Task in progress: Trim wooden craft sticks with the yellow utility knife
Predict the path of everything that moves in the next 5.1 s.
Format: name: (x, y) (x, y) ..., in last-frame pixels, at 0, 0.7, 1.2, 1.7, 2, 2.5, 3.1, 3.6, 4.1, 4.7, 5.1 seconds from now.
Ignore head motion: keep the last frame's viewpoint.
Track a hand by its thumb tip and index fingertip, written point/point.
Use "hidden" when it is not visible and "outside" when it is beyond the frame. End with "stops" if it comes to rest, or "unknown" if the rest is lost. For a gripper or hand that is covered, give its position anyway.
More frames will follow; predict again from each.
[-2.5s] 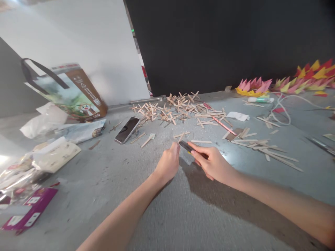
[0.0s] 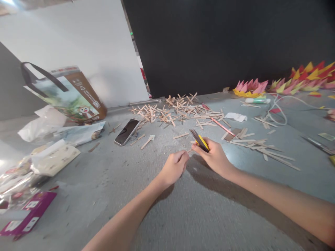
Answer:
yellow and black utility knife: (200, 142) (197, 145) (199, 143) (203, 139) (197, 146) (195, 151) (194, 158) (195, 162) (197, 159) (198, 155) (199, 155)
wooden craft stick: (187, 153) (179, 144) (178, 141) (190, 152) (180, 139) (180, 138) (180, 139) (180, 139) (179, 139) (187, 143) (188, 146)
left hand: (189, 153)/(183, 164) (185, 145)/(184, 150) (185, 146)/(182, 145) (193, 153)/(194, 163) (180, 146)/(181, 156) (179, 146)/(180, 155) (178, 150)/(181, 154) (177, 153)/(180, 152) (179, 147)/(183, 153) (186, 157)/(187, 163) (188, 159)/(189, 165)
right hand: (193, 145)/(194, 146) (190, 149)/(194, 156) (192, 147)/(194, 150) (194, 145)/(198, 150) (195, 148)/(195, 152) (193, 153)/(191, 156) (191, 154)/(184, 154) (190, 153)/(189, 161) (192, 150)/(193, 157) (197, 155)/(186, 148) (196, 154)/(188, 152)

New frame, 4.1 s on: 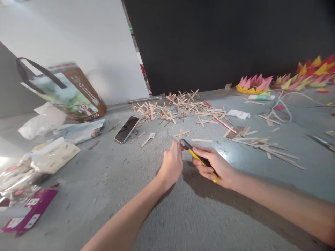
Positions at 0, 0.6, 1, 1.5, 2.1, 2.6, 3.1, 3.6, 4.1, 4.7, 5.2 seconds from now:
yellow and black utility knife: (198, 158) (199, 153) (200, 153) (195, 151) (202, 146) (201, 148) (200, 148) (202, 146) (198, 148) (192, 149) (192, 149)
wooden craft stick: (180, 137) (188, 141) (189, 144) (189, 147) (187, 143) (190, 146) (185, 142) (178, 140) (170, 137) (179, 137) (180, 137)
left hand: (180, 145)/(184, 151) (187, 155)/(188, 161) (188, 157)/(189, 163) (188, 157)/(190, 163) (186, 152)/(190, 159) (189, 157)/(193, 161) (186, 150)/(187, 157) (185, 143)/(180, 154) (181, 142)/(178, 143) (179, 144)/(182, 153) (179, 147)/(180, 153)
right hand: (193, 149)/(194, 155) (198, 153)/(187, 146) (197, 152)/(189, 150) (195, 154)/(190, 150) (194, 146)/(195, 148) (192, 149)/(193, 149) (193, 150)/(193, 149) (194, 148)/(196, 141) (193, 150)/(190, 144) (195, 153)/(187, 141) (196, 152)/(187, 141)

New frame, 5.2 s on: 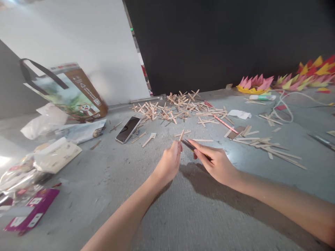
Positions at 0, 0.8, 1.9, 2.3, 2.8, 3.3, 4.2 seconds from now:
yellow and black utility knife: (194, 149) (193, 151) (192, 151) (193, 154) (193, 155) (194, 155) (202, 147)
left hand: (180, 147)/(181, 153) (175, 154)/(180, 154) (182, 141)/(180, 152) (180, 147)/(181, 152) (181, 143)/(182, 153) (180, 143)/(180, 153) (185, 143)/(186, 153)
right hand: (197, 152)/(189, 141) (193, 153)/(188, 144) (192, 150)/(187, 141) (191, 150)/(186, 141) (190, 151)/(186, 141) (191, 150)/(187, 141) (193, 149)/(192, 147)

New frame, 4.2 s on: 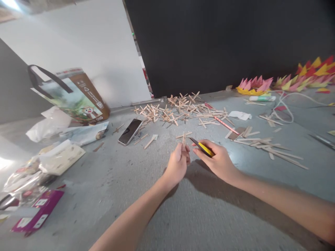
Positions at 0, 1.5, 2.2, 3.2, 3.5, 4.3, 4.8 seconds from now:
yellow and black utility knife: (204, 148) (206, 155) (206, 155) (206, 155) (206, 155) (206, 155) (206, 151)
wooden craft stick: (183, 139) (177, 137) (187, 140) (191, 146) (192, 144) (172, 132) (185, 150)
wooden craft stick: hidden (202, 143) (191, 147) (194, 151) (195, 151) (206, 141) (211, 136)
left hand: (187, 144)/(188, 154) (179, 144)/(179, 138) (188, 150)/(190, 143) (186, 164)/(195, 145) (186, 164)/(194, 144) (174, 136)/(172, 137) (182, 146)/(183, 149)
right hand: (195, 150)/(193, 148) (202, 143)/(204, 144) (194, 149)/(191, 157) (194, 153)/(199, 165) (196, 154)/(199, 165) (207, 141)/(206, 141) (211, 154)/(208, 154)

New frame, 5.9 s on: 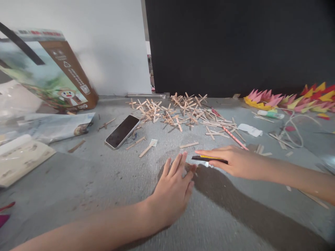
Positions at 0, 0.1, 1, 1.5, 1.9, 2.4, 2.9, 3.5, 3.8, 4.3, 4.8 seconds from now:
yellow and black utility knife: (211, 159) (209, 161) (202, 166) (202, 165) (197, 165) (197, 166) (198, 167) (196, 167) (192, 164) (198, 169) (197, 167)
right hand: (210, 162)/(195, 154) (208, 164)/(193, 157) (205, 168)/(192, 161) (204, 168)/(191, 160) (207, 169)/(192, 161) (205, 167)/(192, 162) (203, 167)/(191, 162) (205, 167)/(192, 163) (201, 164)/(195, 165) (206, 170)/(192, 163) (209, 170)/(194, 162)

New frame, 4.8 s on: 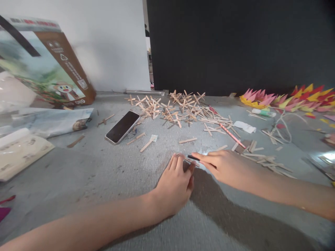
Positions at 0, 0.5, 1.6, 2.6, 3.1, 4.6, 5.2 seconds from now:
yellow and black utility knife: (197, 159) (197, 161) (201, 159) (205, 151) (205, 151) (194, 156) (194, 156)
left hand: (190, 177)/(196, 164) (190, 176)/(197, 164) (194, 181)/(201, 168) (187, 173)/(196, 171) (187, 172)/(196, 170) (187, 172)/(195, 172) (195, 178)/(199, 167)
right hand: (207, 163)/(193, 156) (204, 164)/(192, 157) (206, 161)/(204, 162) (203, 155)/(211, 158) (203, 155)/(208, 156) (198, 157)/(203, 159) (200, 158)/(206, 160)

